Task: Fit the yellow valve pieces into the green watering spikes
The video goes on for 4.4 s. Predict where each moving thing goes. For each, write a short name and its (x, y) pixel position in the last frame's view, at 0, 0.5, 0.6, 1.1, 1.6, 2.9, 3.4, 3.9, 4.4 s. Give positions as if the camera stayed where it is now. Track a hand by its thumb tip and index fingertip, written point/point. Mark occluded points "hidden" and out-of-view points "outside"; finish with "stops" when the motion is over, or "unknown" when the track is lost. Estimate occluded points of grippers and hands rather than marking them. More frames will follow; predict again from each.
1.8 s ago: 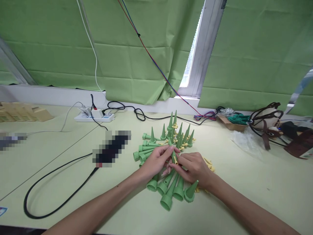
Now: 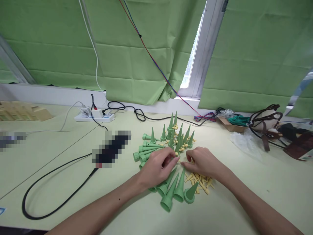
left hand: (178, 158)/(175, 162) (180, 165)/(181, 166) (180, 164)/(181, 166) (177, 157)/(176, 162) (176, 155)/(176, 161) (174, 152)/(173, 159) (173, 151)/(172, 157) (173, 153)/(172, 147) (174, 162)/(174, 159)
right hand: (184, 162)/(192, 164) (187, 161)/(193, 167) (187, 160)/(193, 165) (183, 158)/(188, 162) (180, 162)/(183, 165) (180, 158)/(178, 156) (181, 157)/(179, 157) (184, 152)/(182, 151) (185, 151)/(182, 150)

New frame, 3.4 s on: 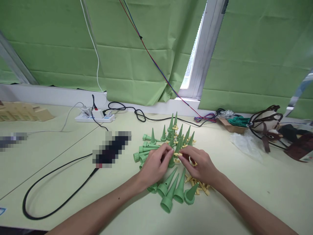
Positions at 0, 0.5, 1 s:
left hand: (173, 152)/(172, 157) (173, 153)/(172, 147) (175, 162)/(174, 160)
right hand: (181, 158)/(179, 157) (185, 153)/(182, 152) (185, 151)/(182, 150)

